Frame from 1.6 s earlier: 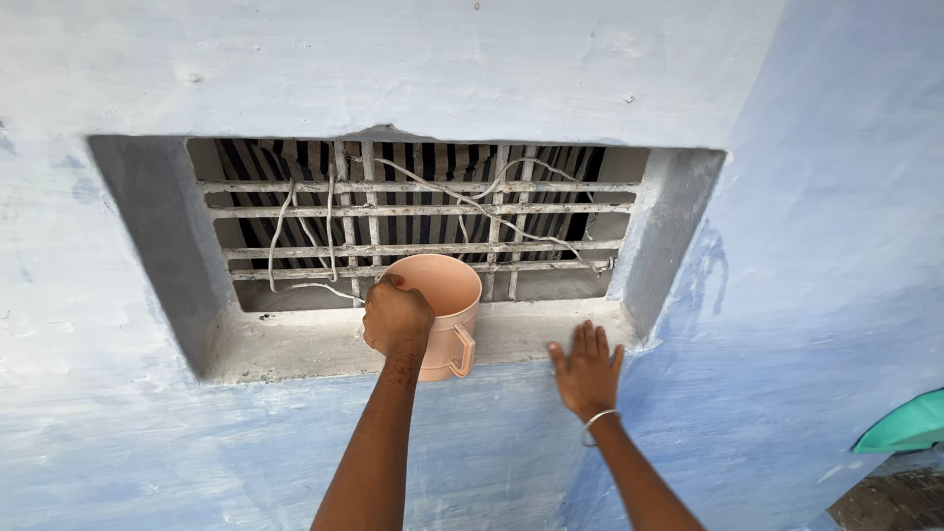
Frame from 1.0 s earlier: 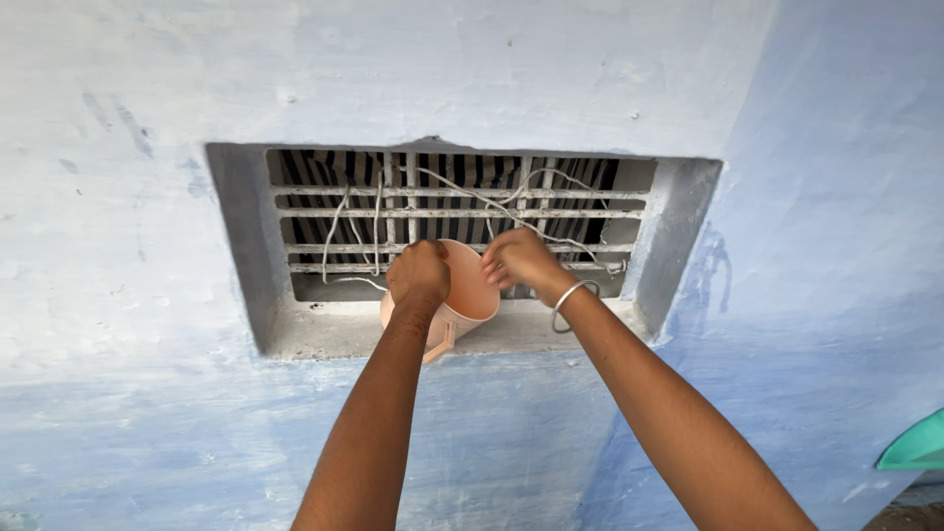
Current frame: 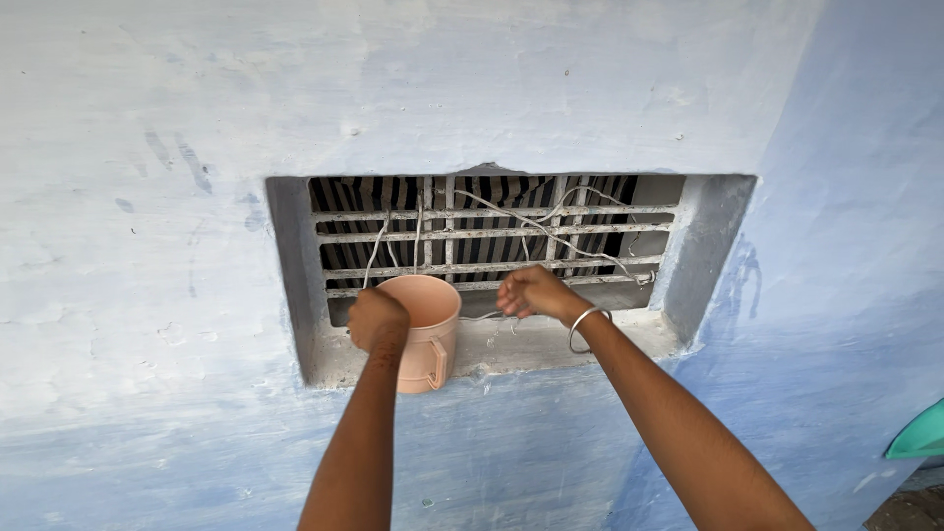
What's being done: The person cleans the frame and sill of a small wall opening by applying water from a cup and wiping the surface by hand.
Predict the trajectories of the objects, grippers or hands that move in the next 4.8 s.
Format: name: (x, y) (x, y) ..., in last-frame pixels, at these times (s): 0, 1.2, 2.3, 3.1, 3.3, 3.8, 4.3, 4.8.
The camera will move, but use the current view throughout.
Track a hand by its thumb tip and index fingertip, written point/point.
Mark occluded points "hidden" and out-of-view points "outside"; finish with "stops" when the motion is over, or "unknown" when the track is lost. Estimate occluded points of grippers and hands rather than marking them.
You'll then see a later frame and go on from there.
left hand: (382, 294)/(380, 303) (370, 311)/(371, 309) (525, 367)/(523, 329) (502, 399)/(512, 349) (500, 401)/(512, 350) unknown
right hand: (508, 279)/(502, 296) (471, 384)/(482, 351) (610, 358)/(627, 337) (587, 342)/(617, 333) (580, 352)/(608, 333) (594, 342)/(617, 333) (625, 341)/(669, 356) (638, 368)/(644, 396)

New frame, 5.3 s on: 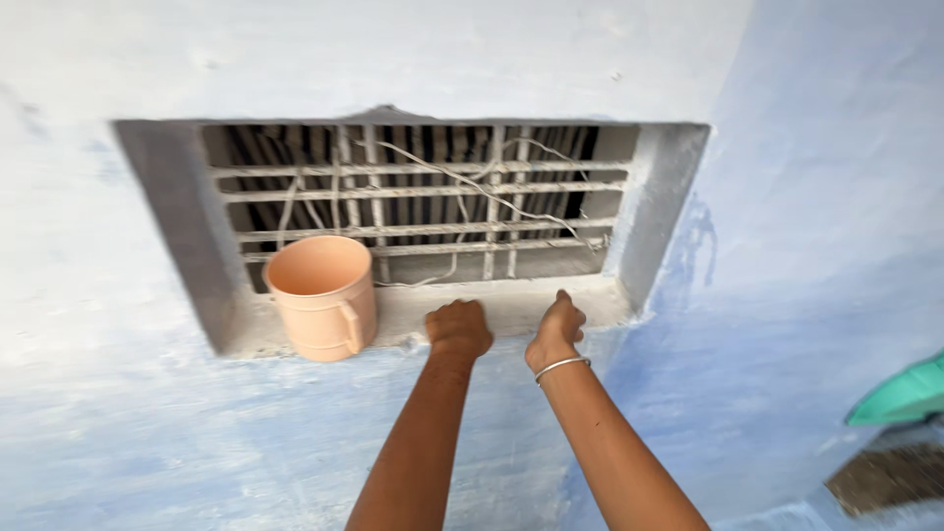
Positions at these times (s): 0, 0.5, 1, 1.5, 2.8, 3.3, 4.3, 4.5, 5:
peach plastic mug with handle: (323, 296) (323, 296) (363, 285) (361, 280) (299, 300) stops
left hand: (476, 333)/(473, 329) (278, 226)/(201, 196) (358, 262)/(363, 229) (347, 277)/(348, 235) (411, 255)/(397, 216) (476, 337)/(453, 301) (499, 340)/(490, 303) stops
right hand: (558, 294)/(564, 310) (384, 214)/(384, 209) (386, 296)/(393, 299) (356, 267)/(357, 277) (505, 317)/(532, 292) (481, 333)/(486, 301) (556, 300)/(609, 296) (555, 291)/(595, 286) (559, 316)/(588, 299)

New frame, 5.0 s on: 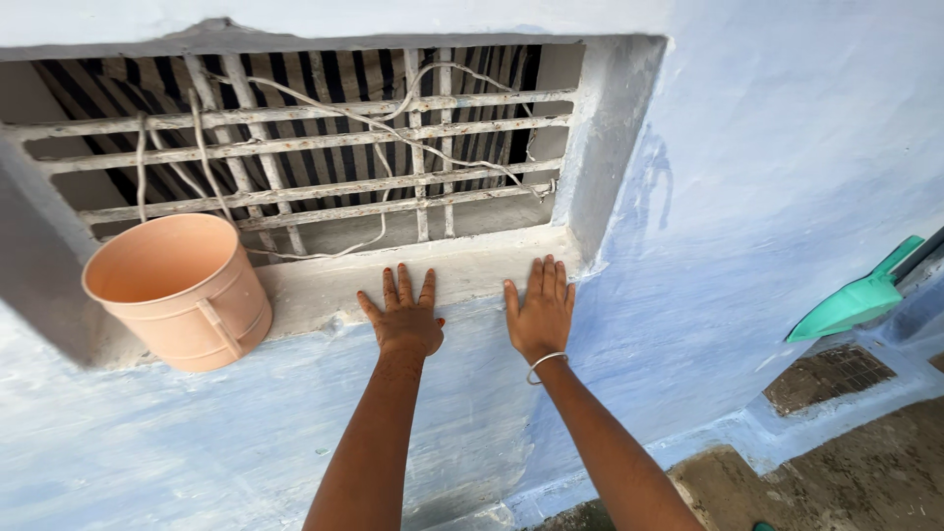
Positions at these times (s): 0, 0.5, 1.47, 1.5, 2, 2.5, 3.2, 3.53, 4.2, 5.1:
peach plastic mug with handle: (179, 292) (179, 292) (262, 270) (268, 274) (245, 274) (150, 322) outside (48, 461) (151, 463) (103, 482)
left hand: (439, 316)/(429, 271) (406, 297)/(408, 286) (209, 242)/(219, 205) (220, 237)/(233, 205) (180, 247)/(183, 220) (31, 277)/(55, 257) outside outside (110, 393)/(134, 380) (55, 428)/(88, 414)
right hand: (508, 282)/(540, 260) (496, 313)/(541, 274) (272, 282)/(269, 283) (280, 283)/(279, 285) (266, 204)/(280, 212) (374, 240)/(390, 247) (151, 351)/(184, 301) (133, 377)/(139, 334) (156, 463)/(167, 469) (104, 354)/(133, 337)

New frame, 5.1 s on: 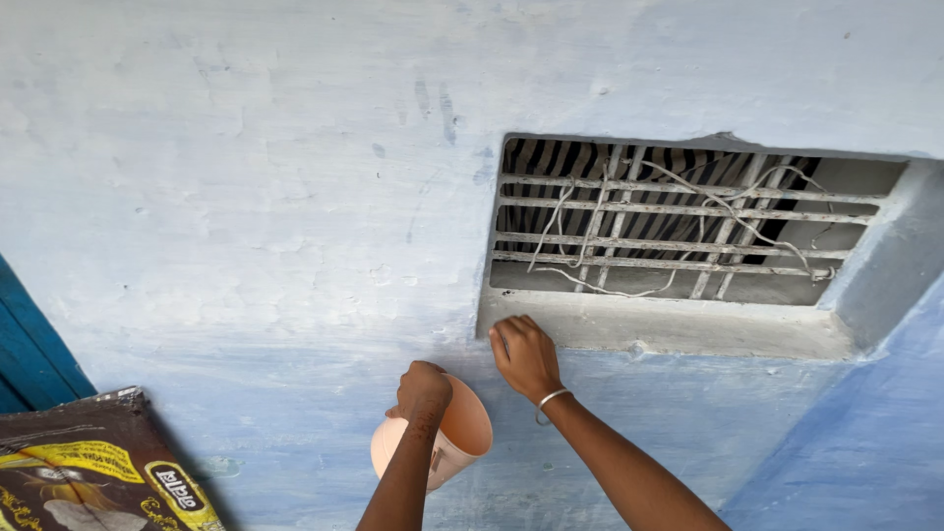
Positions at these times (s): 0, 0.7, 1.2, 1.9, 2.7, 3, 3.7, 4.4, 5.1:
peach plastic mug with handle: (432, 432) (542, 443) (612, 442) (659, 451) (667, 436) (676, 441) (654, 429) (643, 459) (511, 455)
left hand: (432, 381)/(444, 377) (536, 382)/(532, 356) (628, 390)/(611, 330) (660, 387)/(642, 328) (663, 384)/(647, 325) (663, 385)/(648, 326) (647, 388)/(648, 326) (644, 399)/(649, 342) (527, 396)/(533, 333)
right hand: (492, 335)/(496, 327) (608, 323)/(646, 317) (698, 334)/(734, 324) (740, 326)/(784, 326) (739, 378)/(744, 367) (657, 431)/(650, 435) (609, 441)/(605, 445) (712, 335)/(710, 342) (580, 362)/(606, 331)

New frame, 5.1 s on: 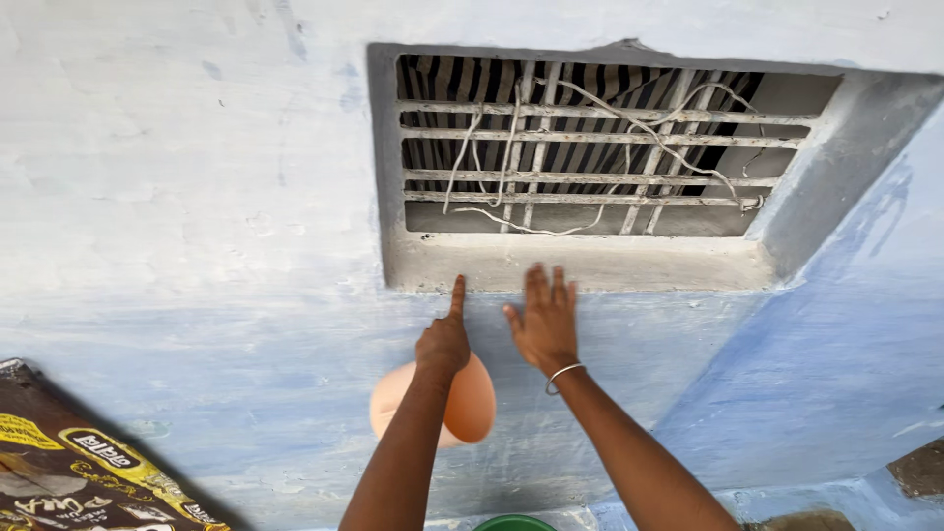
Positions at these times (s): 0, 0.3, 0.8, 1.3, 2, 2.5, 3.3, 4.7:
peach plastic mug with handle: (434, 400) (454, 394) (445, 400) (423, 397) (367, 400) (373, 401) (370, 415) (370, 403)
left hand: (451, 340)/(455, 275) (455, 344)/(456, 280) (463, 355)/(478, 316) (439, 344)/(443, 304) (415, 330)/(406, 272) (406, 336)/(404, 273) (405, 342)/(397, 276) (398, 343)/(397, 274)
right hand: (503, 302)/(533, 268) (513, 299)/(517, 280) (448, 395)/(449, 382) (442, 388)/(455, 389) (422, 300)/(433, 266) (480, 319)/(490, 276) (397, 411)/(397, 417) (449, 273)/(458, 273)

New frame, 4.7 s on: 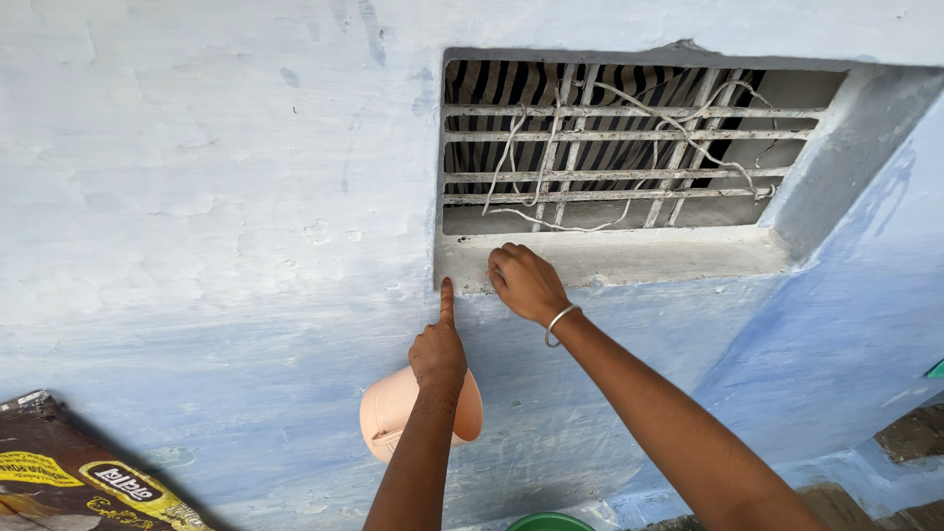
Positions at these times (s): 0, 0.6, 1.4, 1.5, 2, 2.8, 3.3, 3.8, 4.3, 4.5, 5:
peach plastic mug with handle: (422, 412) (416, 407) (449, 400) (462, 404) (491, 417) (463, 410) (574, 380) (639, 370) (635, 371) (630, 364) (629, 361)
left hand: (443, 349)/(438, 280) (441, 349)/(442, 280) (461, 348)/(442, 283) (478, 354)/(462, 289) (494, 363)/(480, 291) (486, 352)/(466, 283) (593, 322)/(584, 255) (656, 305)/(638, 250) (650, 315)/(642, 256) (649, 308)/(642, 249) (645, 305)/(642, 250)
right hand: (494, 276)/(500, 276) (504, 354)/(495, 285) (469, 399)/(468, 386) (462, 404)/(460, 398) (493, 422)/(502, 424) (503, 319)/(515, 272) (622, 292)/(628, 257) (669, 264)/(683, 240) (710, 262)/(746, 255) (715, 285)/(715, 289) (622, 358)/(612, 357)

